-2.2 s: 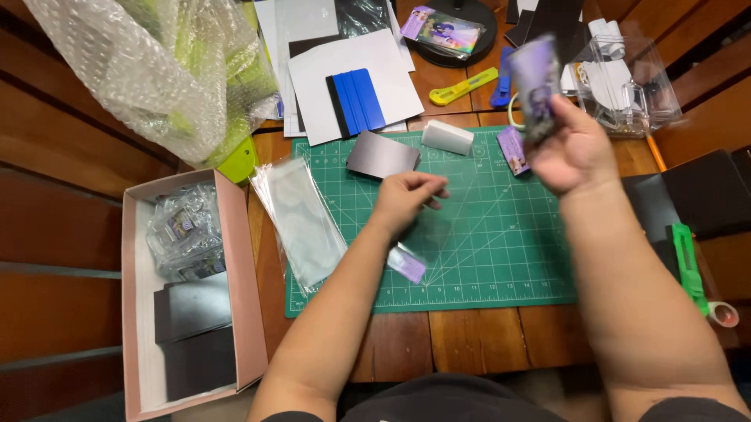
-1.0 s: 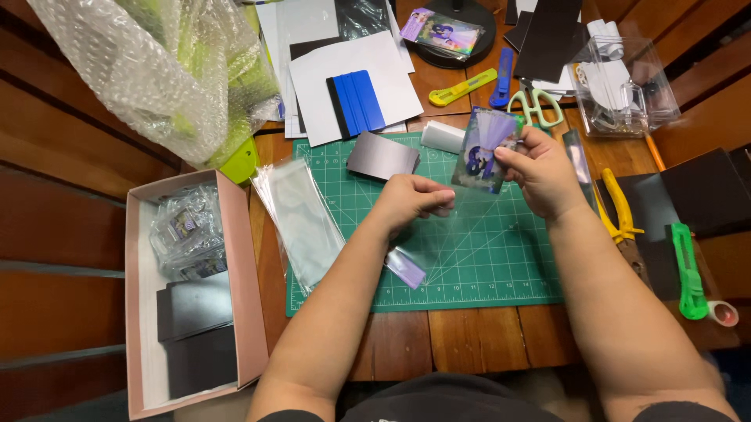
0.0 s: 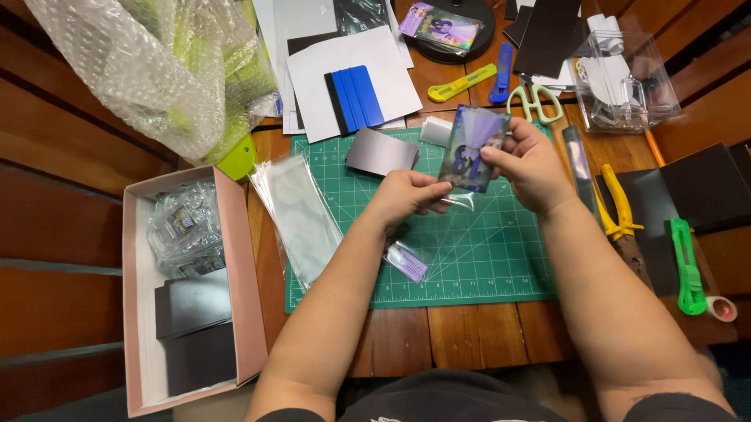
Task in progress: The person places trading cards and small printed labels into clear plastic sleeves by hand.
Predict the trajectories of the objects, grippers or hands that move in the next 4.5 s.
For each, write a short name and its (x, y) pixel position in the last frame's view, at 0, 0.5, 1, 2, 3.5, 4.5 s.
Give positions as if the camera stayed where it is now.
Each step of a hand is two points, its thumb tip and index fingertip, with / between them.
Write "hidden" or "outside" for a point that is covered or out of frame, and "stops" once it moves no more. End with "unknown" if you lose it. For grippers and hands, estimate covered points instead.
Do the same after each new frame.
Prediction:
holographic trading card with black back: (473, 149) (469, 147) (466, 149) (441, 179) (443, 196) (442, 197)
clear plastic sleeve with purple label: (432, 230) (431, 228) (433, 229) (437, 213) (441, 209) (441, 206)
left hand: (455, 188)/(450, 190) (453, 184)/(445, 190) (449, 187)/(443, 188) (450, 174)/(440, 177) (450, 201)/(442, 200) (448, 199)/(446, 198)
right hand: (483, 149)/(493, 124) (480, 151)/(498, 106) (480, 154)/(499, 112) (461, 154)/(458, 137) (459, 166)/(460, 155) (458, 167)/(459, 155)

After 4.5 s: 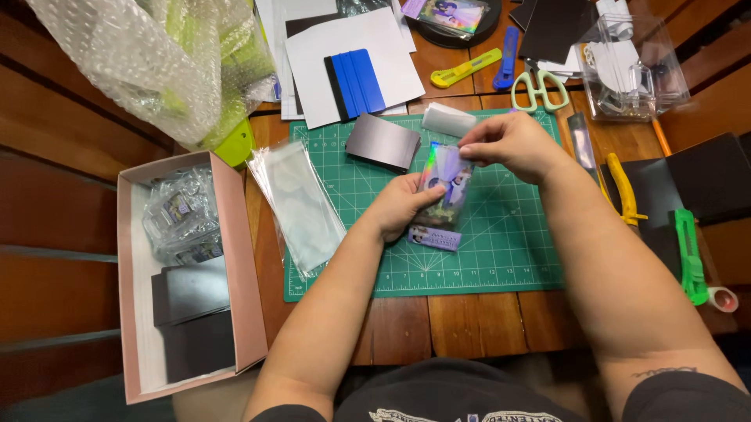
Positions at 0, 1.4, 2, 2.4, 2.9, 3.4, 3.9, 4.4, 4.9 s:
holographic trading card with black back: (445, 184) (451, 182) (450, 180) (453, 180) (452, 181) (451, 182) (452, 181) (461, 183) (460, 177)
clear plastic sleeve with purple label: (444, 193) (450, 186) (450, 182) (453, 182) (452, 182) (451, 183) (452, 182) (461, 183) (460, 177)
left hand: (451, 186)/(449, 186) (452, 194)/(448, 187) (452, 198)/(451, 180) (451, 202)/(452, 177) (452, 201)/(452, 179) (452, 201)/(451, 181) (452, 201)/(451, 182) (451, 226)/(454, 182) (455, 229)/(447, 170)
right hand: (461, 153)/(463, 141) (469, 153)/(471, 143) (470, 155)/(469, 141) (473, 153)/(472, 141) (473, 153)/(467, 139) (471, 152)/(464, 140) (469, 151)/(464, 141) (478, 152)/(471, 135) (481, 145)/(474, 132)

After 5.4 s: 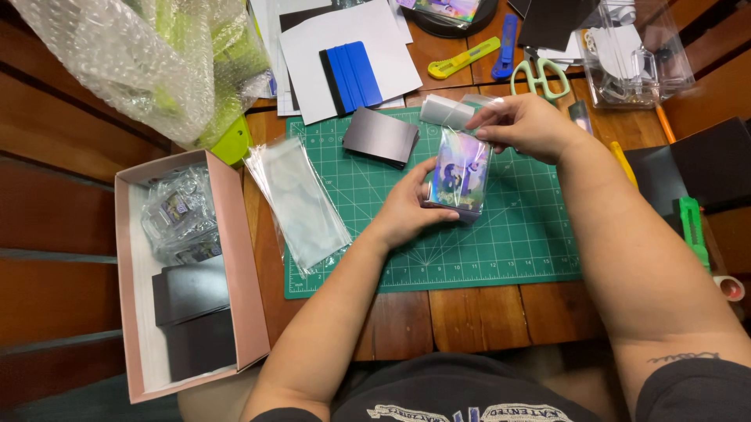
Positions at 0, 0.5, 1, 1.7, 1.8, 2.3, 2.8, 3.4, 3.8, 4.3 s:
holographic trading card with black back: (460, 169) (456, 166) (469, 161) (456, 173) (446, 179) (440, 183) (443, 186) (437, 180) stops
clear plastic sleeve with purple label: (460, 166) (456, 159) (473, 149) (464, 177) (456, 188) (444, 189) (445, 191) (439, 187) stops
left hand: (458, 222)/(445, 158) (459, 212)/(428, 143) (460, 206)/(424, 123) (405, 146)/(433, 156) (405, 146)/(422, 150) (413, 153)/(412, 152) (423, 160)/(421, 149) (438, 162)/(433, 148) stops
right hand: (478, 138)/(472, 123) (471, 135)/(473, 108) (490, 124)/(486, 119) (507, 185)/(501, 173) (499, 197)/(489, 189) (479, 208)/(485, 171) (475, 210)/(482, 188) (462, 215)/(460, 217) stops

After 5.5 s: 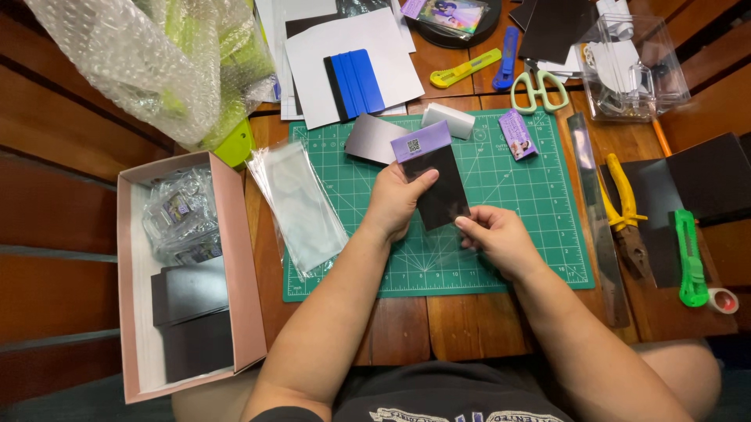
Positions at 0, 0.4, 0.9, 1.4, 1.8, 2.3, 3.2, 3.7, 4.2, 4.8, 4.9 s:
holographic trading card with black back: (438, 188) (435, 188) (440, 190) (459, 198) (462, 201) stops
clear plastic sleeve with purple label: (439, 195) (437, 195) (442, 196) (460, 208) (460, 210) (464, 212) stops
left hand: (438, 171)/(435, 157) (435, 167)/(432, 157) (436, 162)/(430, 153) (451, 180)/(444, 140) (459, 173)/(459, 170) (468, 226)/(462, 172) (467, 246)/(465, 169) stops
right hand: (459, 220)/(458, 224) (458, 224)/(461, 227) (464, 218)/(475, 203) (473, 225)/(474, 214) (472, 231)/(473, 222) (476, 275)/(470, 255) (473, 272)/(473, 269) (474, 265)/(476, 264) (482, 270)/(483, 267) (564, 220)/(559, 216) (537, 172)/(535, 167)

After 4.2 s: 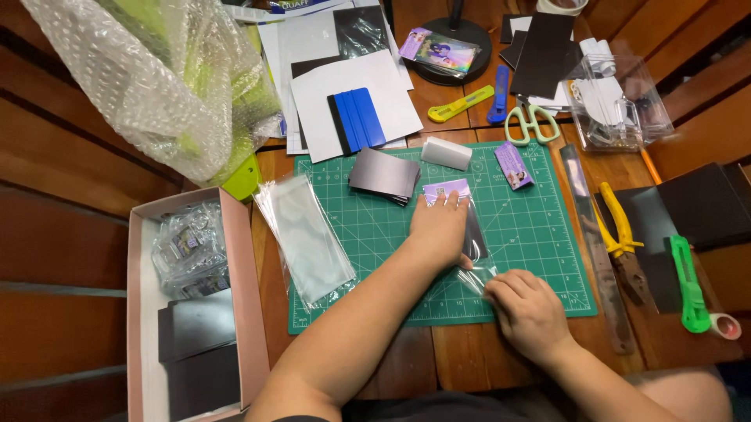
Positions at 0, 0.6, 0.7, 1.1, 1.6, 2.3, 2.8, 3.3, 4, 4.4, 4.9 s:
left hand: (471, 272)/(466, 196) (472, 273)/(466, 196) (471, 273)/(466, 197) (470, 270)/(464, 200) (469, 270)/(465, 199) (470, 271)/(464, 201) (472, 271)/(464, 204) (472, 276)/(463, 206) (472, 278)/(465, 209) (471, 268)/(468, 213) (455, 276)/(466, 219)
right hand: (488, 295)/(489, 292) (566, 245)/(561, 242) (537, 199)/(535, 195) (458, 156)/(459, 153) (442, 162)/(445, 154) (482, 150)/(459, 123) (516, 166)/(514, 146) (499, 271)/(498, 250) (496, 273)/(484, 260) (486, 267)/(484, 264) (487, 267)/(484, 262)

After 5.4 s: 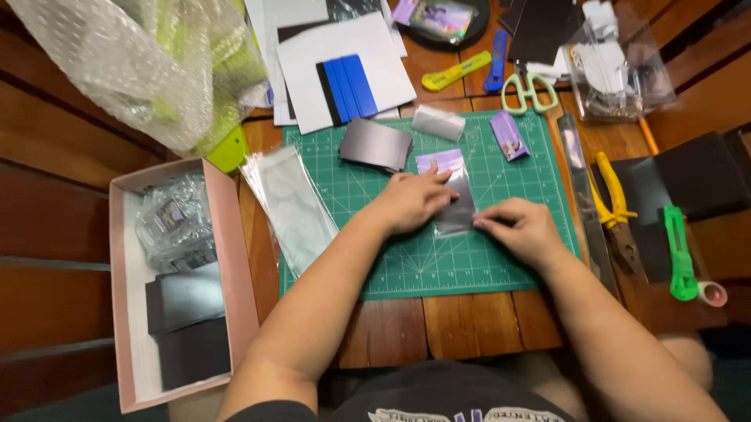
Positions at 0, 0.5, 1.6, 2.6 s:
left hand: (450, 208)/(458, 198) (458, 217)/(442, 211) stops
right hand: (476, 225)/(476, 219) (475, 215)/(477, 210) (496, 200)/(493, 195) (474, 223)/(472, 222)

